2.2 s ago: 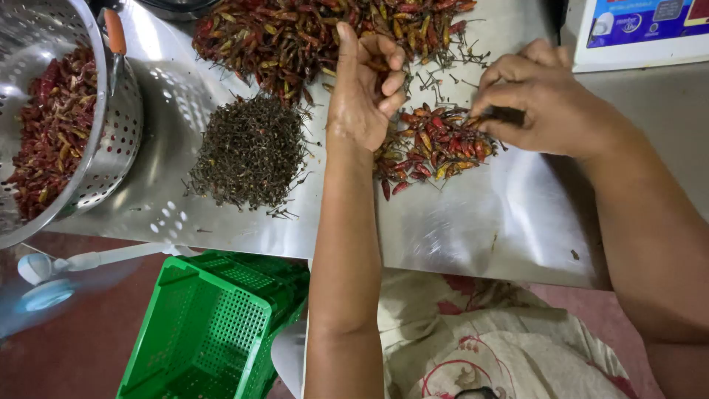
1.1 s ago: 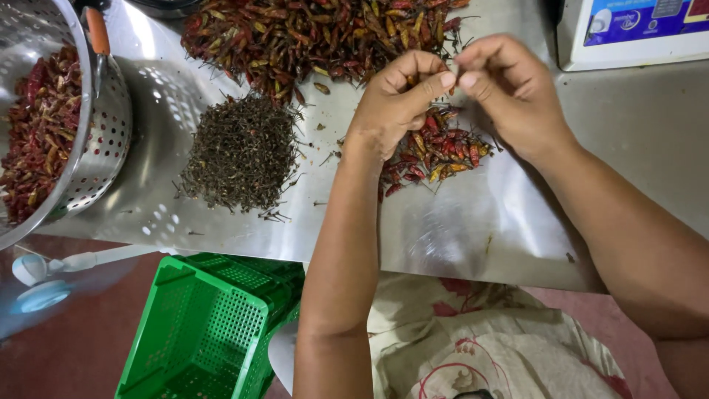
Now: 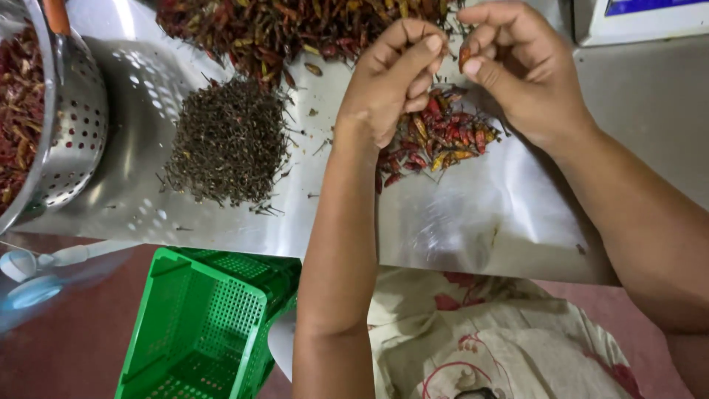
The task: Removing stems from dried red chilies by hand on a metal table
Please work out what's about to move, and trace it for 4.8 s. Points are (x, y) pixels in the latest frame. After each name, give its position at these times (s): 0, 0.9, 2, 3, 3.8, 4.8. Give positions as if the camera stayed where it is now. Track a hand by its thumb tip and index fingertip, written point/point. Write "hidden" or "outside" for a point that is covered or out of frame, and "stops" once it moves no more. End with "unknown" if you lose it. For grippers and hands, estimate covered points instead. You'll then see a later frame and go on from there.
small heap of dried chilies: (441, 136) (441, 136) (441, 136) (441, 136) (441, 136) (410, 132)
left hand: (438, 42)/(443, 45) (449, 51)/(448, 52) (446, 60)/(442, 66) (457, 58)/(451, 67) (413, 46)/(413, 51) (492, 172)/(488, 114)
right hand: (462, 60)/(463, 17) (465, 54)/(472, 29) (454, 70)/(458, 64) (454, 64)/(468, 80) (487, 70)/(495, 85) (520, 32)/(484, 26)

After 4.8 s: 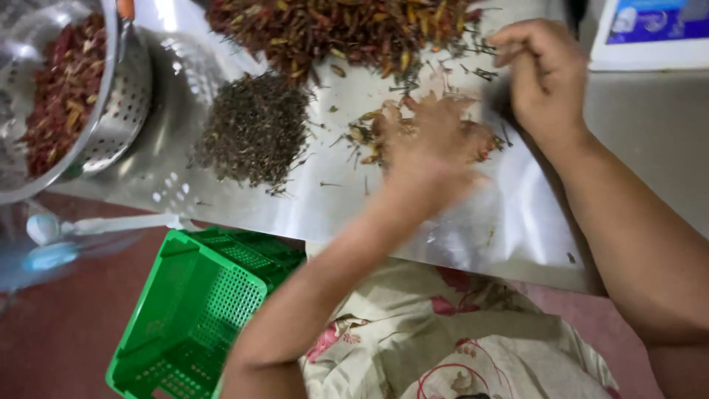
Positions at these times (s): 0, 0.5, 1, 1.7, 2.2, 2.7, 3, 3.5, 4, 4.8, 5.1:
small heap of dried chilies: (421, 133) (396, 125) (390, 125) (418, 118) (416, 111) stops
dark red dried chili: hidden hidden hidden (420, 82) (430, 93) (432, 97) (436, 96) (433, 101) hidden hidden hidden
left hand: (493, 177)/(494, 124) (321, 116)/(330, 107) (407, 189)/(370, 174) (414, 115)/(411, 106) (426, 98)/(430, 91) (435, 103)/(439, 92) (443, 104)/(444, 87) (427, 102)/(431, 91) (16, 45)/(2, 41) (394, 112)/(409, 101) (398, 89)/(405, 85)
right hand: (527, 51)/(495, 43) (522, 40)/(496, 47) (512, 48)/(485, 54) (481, 72)/(463, 57) (448, 93)/(449, 90) (448, 99)/(453, 81) (448, 96)/(457, 97) (451, 95)/(458, 98) (449, 113)/(436, 91) (448, 105)/(446, 89) (449, 100)/(458, 92)

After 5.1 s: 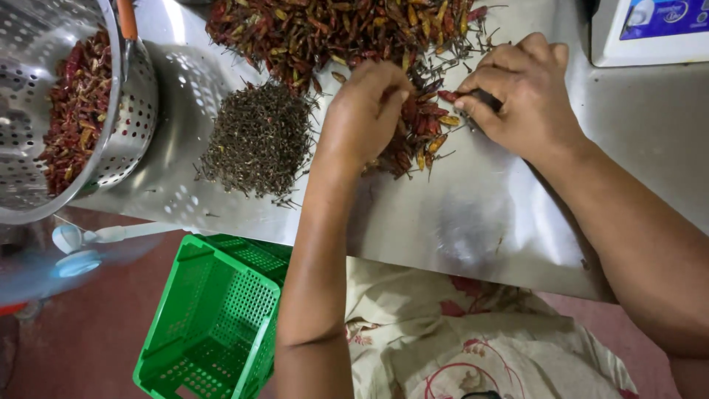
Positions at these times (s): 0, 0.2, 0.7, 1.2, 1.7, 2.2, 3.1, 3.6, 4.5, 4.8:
handful of dried red chilies: hidden hidden hidden hidden hidden hidden (413, 114) (409, 116) (404, 113) (369, 101)
left hand: (400, 95)/(407, 91) (402, 85)/(407, 84) (407, 109)/(418, 91) (413, 107)/(419, 101) (418, 118)/(424, 99) (432, 128)/(427, 101) (446, 109)/(446, 109) (443, 113)/(440, 112) (437, 115)/(429, 91) (374, 76)/(380, 58)
right hand: (454, 102)/(463, 93) (458, 94)/(468, 94) (460, 95)/(458, 95) (447, 114)/(444, 107) (445, 119)/(442, 108) (449, 111)/(446, 107) (443, 111)/(459, 98) (448, 103)/(454, 104) (457, 86)/(458, 94) (473, 87)/(463, 74)

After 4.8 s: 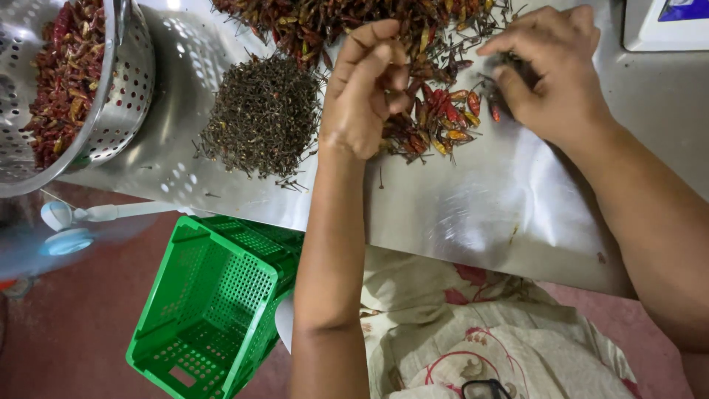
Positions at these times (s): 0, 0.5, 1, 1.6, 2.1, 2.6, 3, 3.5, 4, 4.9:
handful of dried red chilies: (385, 80) (421, 94) (423, 103) (413, 99) (405, 95) (385, 94) (394, 98) (422, 96) (423, 104) (427, 97)
left hand: (392, 52)/(399, 33) (464, 100)/(456, 84) (460, 106)/(459, 106) (425, 63)/(425, 73) (420, 65)/(428, 68) (373, 41)/(404, 60) (408, 54)/(414, 67) (462, 98)/(453, 98) (436, 69)/(443, 83) (467, 95)/(459, 99)
right hand: (494, 70)/(486, 55) (467, 88)/(475, 92) (466, 90)/(467, 101) (460, 98)/(466, 90) (469, 97)/(470, 91) (461, 126)/(461, 103) (471, 115)/(466, 101) (458, 98)/(469, 89) (472, 75)/(471, 72) (471, 80)/(476, 85)

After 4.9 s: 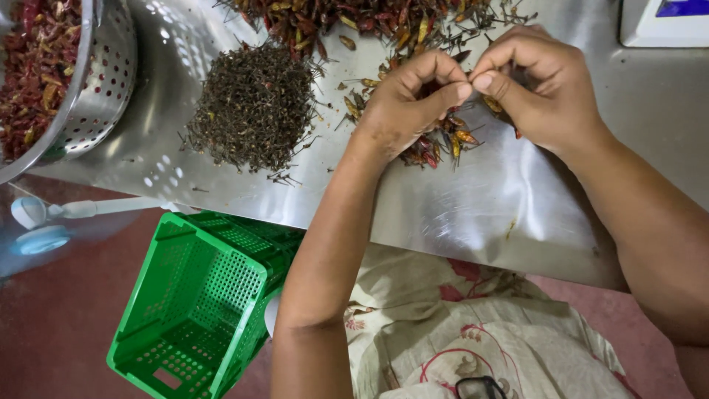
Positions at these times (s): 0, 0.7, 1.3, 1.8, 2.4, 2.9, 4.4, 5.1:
handful of dried red chilies: (428, 89) (391, 81) (433, 93) (433, 97) (400, 89) (428, 91) (419, 87) (388, 83)
left hand: (470, 88)/(460, 92) (389, 33)/(403, 59) (471, 100)/(463, 92) (474, 104)/(460, 104) (404, 42)/(417, 59) (468, 91)/(464, 91) (460, 85)/(453, 93) (393, 35)/(402, 55)
right hand: (472, 72)/(477, 77) (510, 129)/(519, 121) (472, 79)/(480, 75) (479, 83)/(477, 89) (486, 115)/(494, 105) (477, 88)/(483, 88) (478, 76)/(484, 79) (482, 71)/(485, 70)

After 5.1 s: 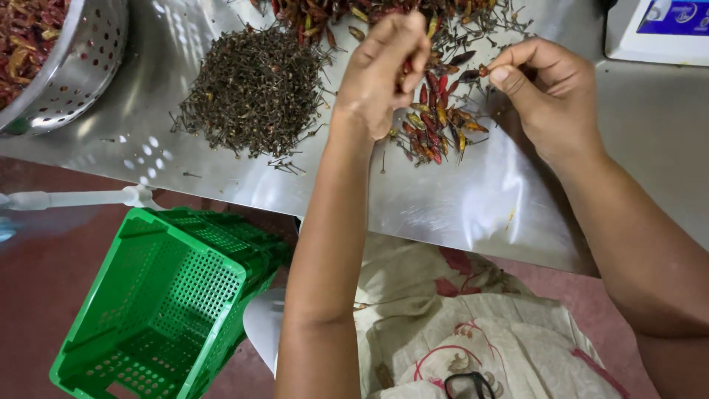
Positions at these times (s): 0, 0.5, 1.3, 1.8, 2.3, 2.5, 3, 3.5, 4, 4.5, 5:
handful of dried red chilies: (405, 71) (412, 72) (435, 83) (436, 81) hidden hidden hidden hidden hidden hidden hidden
left hand: (416, 22)/(421, 45) (443, 60)/(431, 77) (462, 82)/(465, 83) (468, 77)/(460, 85) outside outside (416, 103)/(426, 85) (418, 91)/(425, 77) (407, 92)/(406, 91) (444, 84)/(444, 79) (482, 61)/(481, 51)
right hand: (490, 68)/(494, 67) (488, 64)/(491, 70) (486, 56)/(489, 61) (487, 61)/(488, 64) (491, 65)/(490, 59) (484, 67)/(478, 66) (487, 64)/(486, 61) (467, 79)/(468, 72) (464, 78)/(464, 80) (468, 73)/(468, 77) (483, 64)/(488, 74)

